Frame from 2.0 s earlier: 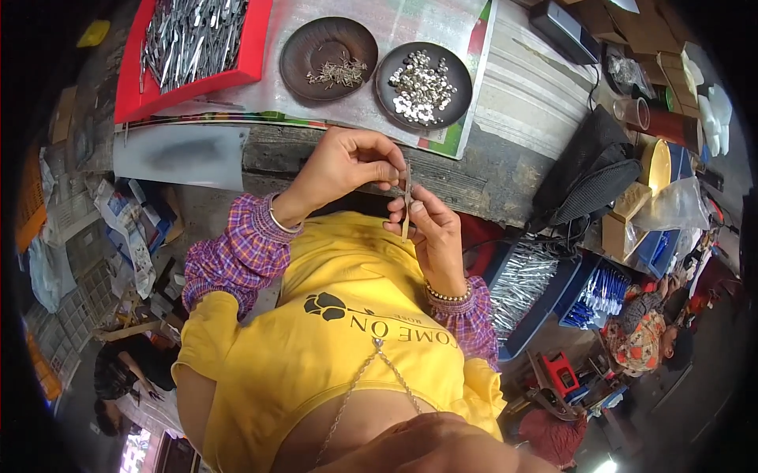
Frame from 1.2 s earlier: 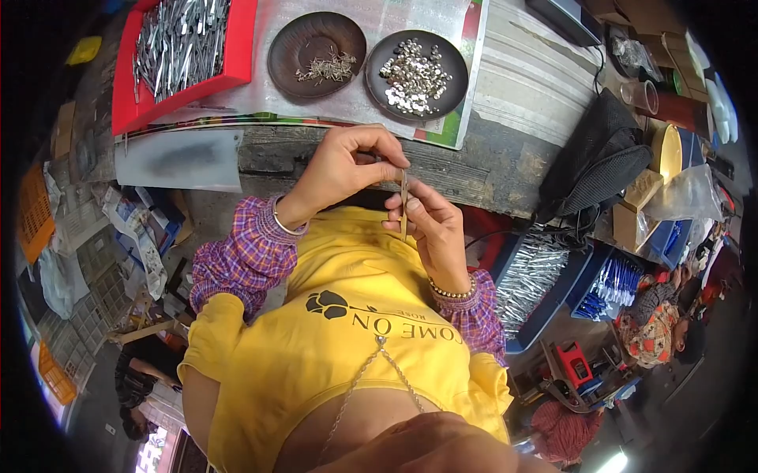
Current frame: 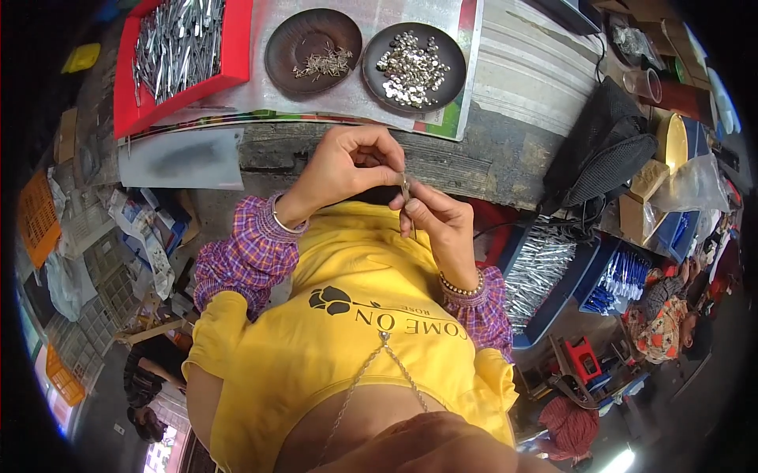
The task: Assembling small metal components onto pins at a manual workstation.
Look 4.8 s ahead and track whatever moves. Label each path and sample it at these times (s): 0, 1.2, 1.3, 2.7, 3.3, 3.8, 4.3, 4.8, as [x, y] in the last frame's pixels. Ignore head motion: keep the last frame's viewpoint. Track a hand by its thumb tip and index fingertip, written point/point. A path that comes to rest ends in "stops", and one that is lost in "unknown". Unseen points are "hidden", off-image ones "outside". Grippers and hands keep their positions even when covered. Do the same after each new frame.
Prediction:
slender flat metal strip: [406, 195] [414, 190] [414, 188] [377, 144] [383, 143] [409, 155] [415, 160] [422, 163]
small shiny metal cap: hidden hidden hidden [447, 78] [447, 104] [432, 151] [437, 158] [442, 160]
left hand: [399, 178]/[396, 165] [401, 161]/[405, 154] [402, 164]/[406, 157] [388, 153]/[397, 134] [390, 152]/[402, 131] [406, 164]/[420, 148] [409, 164]/[424, 150] [415, 172]/[432, 158]
right hand: [413, 201]/[401, 180] [421, 199]/[410, 176] [420, 199]/[411, 176] [471, 124]/[449, 85] [462, 114]/[455, 100] [433, 159]/[426, 157] [435, 165]/[429, 162] [437, 164]/[437, 161]

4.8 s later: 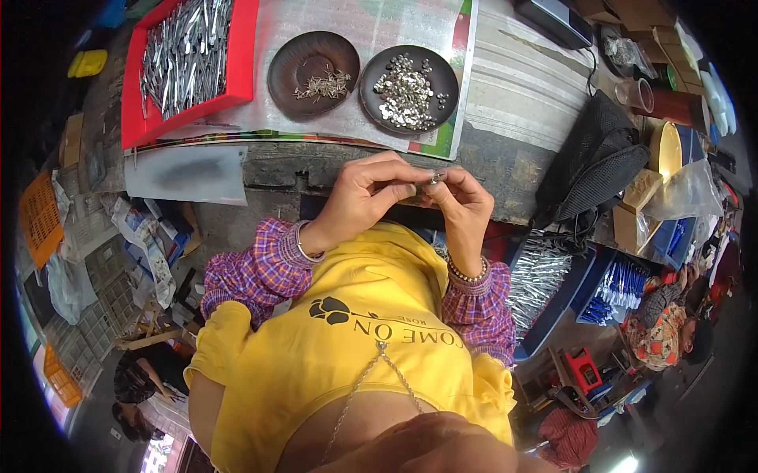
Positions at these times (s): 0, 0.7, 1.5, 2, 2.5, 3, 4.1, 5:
slender flat metal strip: [417, 182] hidden hidden hidden hidden [439, 191] hidden [302, 168]
small shiny metal cap: [436, 179] hidden hidden [456, 173] [454, 182] [452, 192] hidden [314, 157]
left hand: [411, 191]/[427, 177] [391, 181]/[405, 168] [419, 169]/[432, 154] [425, 167]/[440, 153] [432, 198]/[442, 188] [431, 200]/[442, 189] [191, 174]/[190, 173] [303, 180]/[305, 155]
right hand: [431, 182]/[431, 180] [419, 177]/[410, 181] [461, 192]/[456, 185] [466, 200]/[467, 191] [460, 198]/[469, 187] [458, 193]/[458, 184] [394, 200]/[390, 204] [374, 201]/[369, 194]

